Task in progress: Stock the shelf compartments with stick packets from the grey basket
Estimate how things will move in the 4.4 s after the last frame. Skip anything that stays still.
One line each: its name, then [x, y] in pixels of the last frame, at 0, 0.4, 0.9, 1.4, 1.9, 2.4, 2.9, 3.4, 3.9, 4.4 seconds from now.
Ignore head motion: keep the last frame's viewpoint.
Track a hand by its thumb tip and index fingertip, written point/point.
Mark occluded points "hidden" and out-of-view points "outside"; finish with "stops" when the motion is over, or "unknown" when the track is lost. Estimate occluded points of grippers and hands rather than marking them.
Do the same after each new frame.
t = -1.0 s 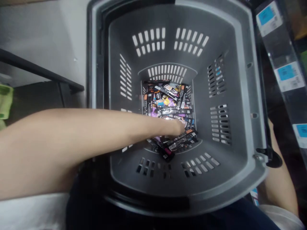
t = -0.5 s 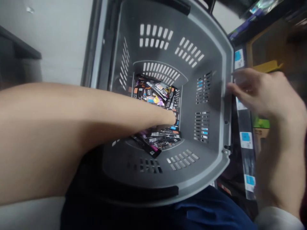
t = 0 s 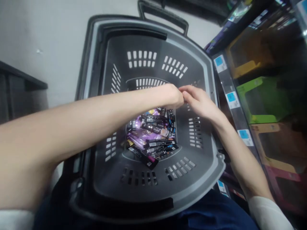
black and blue stick packet: hidden [196, 87] [199, 71] [204, 84] [201, 86] [201, 85] [200, 86] [199, 84] [199, 79] [205, 71]
left hand: [172, 109]/[175, 108] [193, 72]/[200, 76] [218, 41]/[210, 34] [193, 105]/[187, 102] [202, 89]/[192, 92] [202, 87]/[202, 85] [198, 88]/[202, 82] [204, 86]/[201, 86] [195, 90]/[191, 72] [205, 90]/[198, 78]
right hand: [179, 96]/[177, 93] [197, 80]/[194, 84] [199, 81]/[199, 78] [221, 71]/[220, 69] [208, 76]/[209, 75] [209, 76]/[209, 74] [206, 78]/[207, 76] [208, 75]/[208, 75] [204, 78]/[202, 77] [211, 72]/[209, 70]

